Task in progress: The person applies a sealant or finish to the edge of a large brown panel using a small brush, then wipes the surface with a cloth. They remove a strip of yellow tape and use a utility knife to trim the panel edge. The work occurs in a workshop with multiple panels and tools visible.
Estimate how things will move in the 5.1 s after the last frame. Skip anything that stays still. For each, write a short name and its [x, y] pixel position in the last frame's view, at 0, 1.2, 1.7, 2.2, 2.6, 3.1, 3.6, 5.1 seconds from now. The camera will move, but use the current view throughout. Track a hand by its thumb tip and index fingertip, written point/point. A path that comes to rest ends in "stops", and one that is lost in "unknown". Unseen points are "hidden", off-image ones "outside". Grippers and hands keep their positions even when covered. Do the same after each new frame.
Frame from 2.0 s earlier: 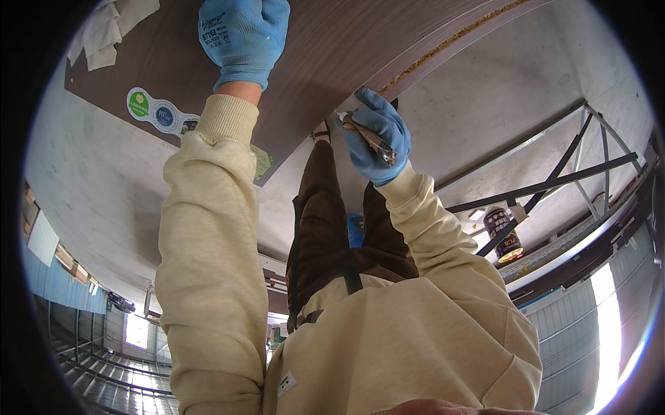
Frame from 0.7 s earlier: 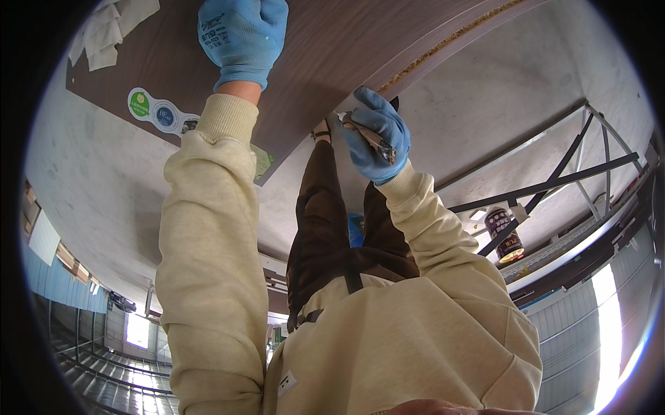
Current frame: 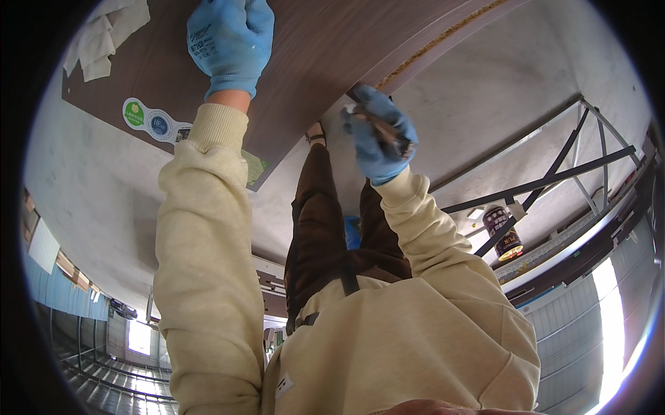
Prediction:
brown squeeze tube with white nozzle: [380, 127] [469, 325] [463, 336] [459, 269] [475, 247] [476, 220] [444, 172] [416, 92]
left hand: outside [310, 290]/[342, 250] [347, 299]/[362, 258] [383, 278]/[377, 252] [444, 270]/[440, 251] [423, 254]/[420, 225] [398, 198]/[396, 208] [253, 10]/outside
right hand: [354, 117]/[360, 106] [431, 336]/[448, 296] [424, 352]/[441, 320] [438, 283]/[443, 248] [458, 239]/[440, 230] [459, 210]/[435, 212] [453, 174]/[488, 155] [389, 97]/[389, 85]

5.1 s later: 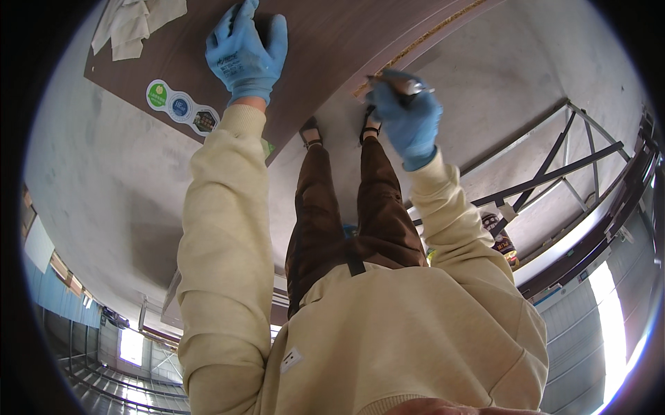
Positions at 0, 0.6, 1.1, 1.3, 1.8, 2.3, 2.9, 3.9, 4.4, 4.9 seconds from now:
brown squeeze tube with white nozzle: [399, 83] [389, 86] [428, 98] [429, 76] [436, 40] [434, 60] [423, 83] [419, 45] [419, 47] [426, 57]
right hand: [377, 87]/[377, 78] [374, 83]/[374, 78] [416, 92]/[416, 81] [419, 73]/[416, 63] [420, 37]/[418, 34] [426, 57]/[418, 48] [420, 81]/[407, 76] [412, 42]/[399, 38] [407, 46]/[398, 43] [413, 55]/[406, 50]

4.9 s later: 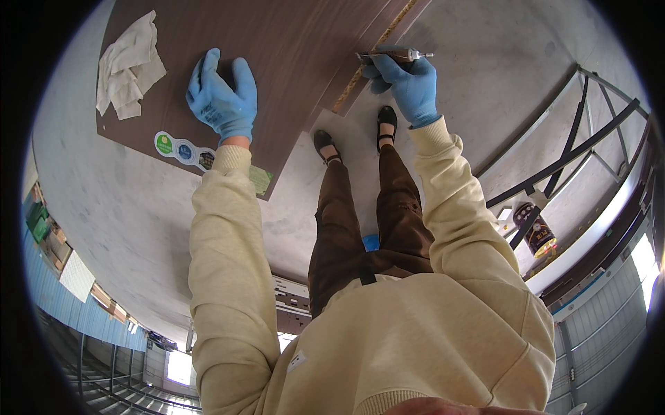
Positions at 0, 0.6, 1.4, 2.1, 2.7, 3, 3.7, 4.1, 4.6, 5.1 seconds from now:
brown squeeze tube with white nozzle: [394, 55] [398, 46] [400, 48] [424, 23] [403, 81] [389, 45] [403, 55] [385, 42] [390, 49] [446, 5]
right hand: [378, 57]/[373, 53] [382, 48]/[378, 46] [387, 49]/[383, 48] [405, 21]/[416, 29] [389, 81]/[382, 81] [374, 44]/[369, 44] [389, 56]/[383, 55] [370, 46]/[367, 42] [377, 57]/[376, 54] [428, 5]/[432, 4]

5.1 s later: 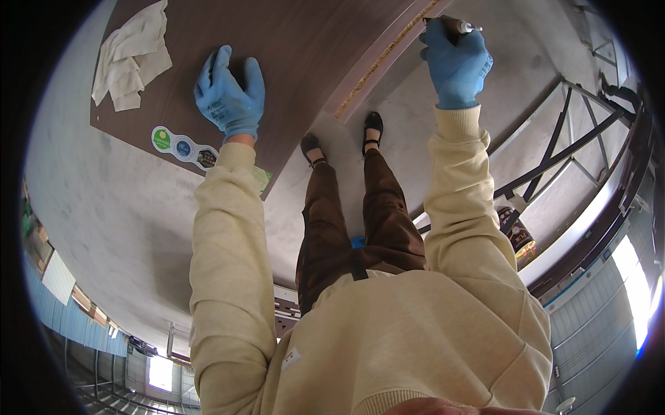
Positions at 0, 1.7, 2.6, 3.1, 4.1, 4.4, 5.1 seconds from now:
brown squeeze tube with white nozzle: [450, 26] [480, 263] hidden hidden hidden hidden hidden
left hand: [252, 59]/[231, 48] [389, 203]/[382, 182] [473, 271]/[473, 254] [413, 220]/[399, 208] [271, 234]/[270, 231] [200, 228]/[204, 228] [121, 189]/[126, 184]
right hand: [434, 25]/[436, 23] [481, 262]/[480, 258] [468, 299]/[470, 303] [480, 278]/[487, 279] [351, 165]/[357, 142] [216, 70]/[237, 46] [138, 19]/[157, 5]

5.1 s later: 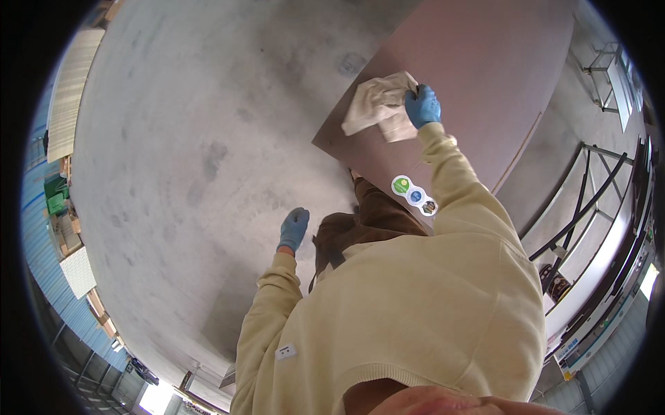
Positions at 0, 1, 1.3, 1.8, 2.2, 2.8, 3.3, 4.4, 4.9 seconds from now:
off-white wiping cloth: [382, 105] [232, 26] [229, 16] outside outside outside hidden hidden outside
left hand: [306, 211]/[302, 209] [235, 30]/outside outside outside outside outside unknown
right hand: [409, 92]/[416, 88] [263, 7]/outside [276, 0]/outside outside outside unknown

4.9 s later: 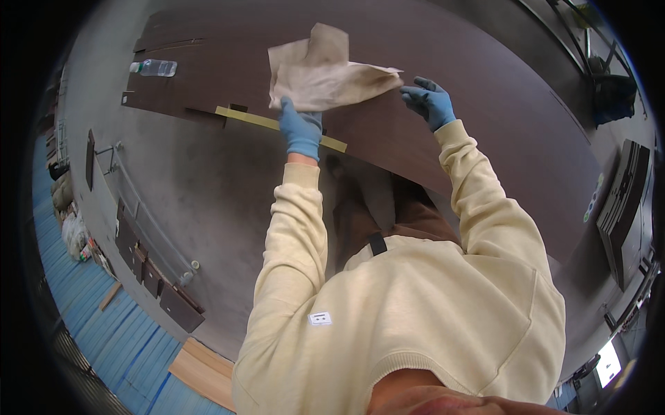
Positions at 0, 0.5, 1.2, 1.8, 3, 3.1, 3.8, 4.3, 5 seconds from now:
off-white wiping cloth: [327, 76] [307, 99] [336, 101] [315, 90] [479, 132] [468, 114] [230, 7] outside [230, 16]
left hand: [284, 98]/[288, 93] [267, 105]/[270, 104] [282, 119]/[286, 120] [263, 144]/[268, 144] [268, 105]/[278, 105] [266, 104]/[277, 105] [199, 94]/[208, 94] [171, 87]/[167, 92] [218, 54]/[203, 50]
right hand: [415, 91]/[414, 83] [365, 106]/[368, 90] [386, 96]/[392, 89] [310, 119]/[305, 95] [473, 112]/[491, 132] [462, 93]/[479, 112] [218, 19]/[229, 1] [246, 2]/outside [214, 32]/[224, 16]

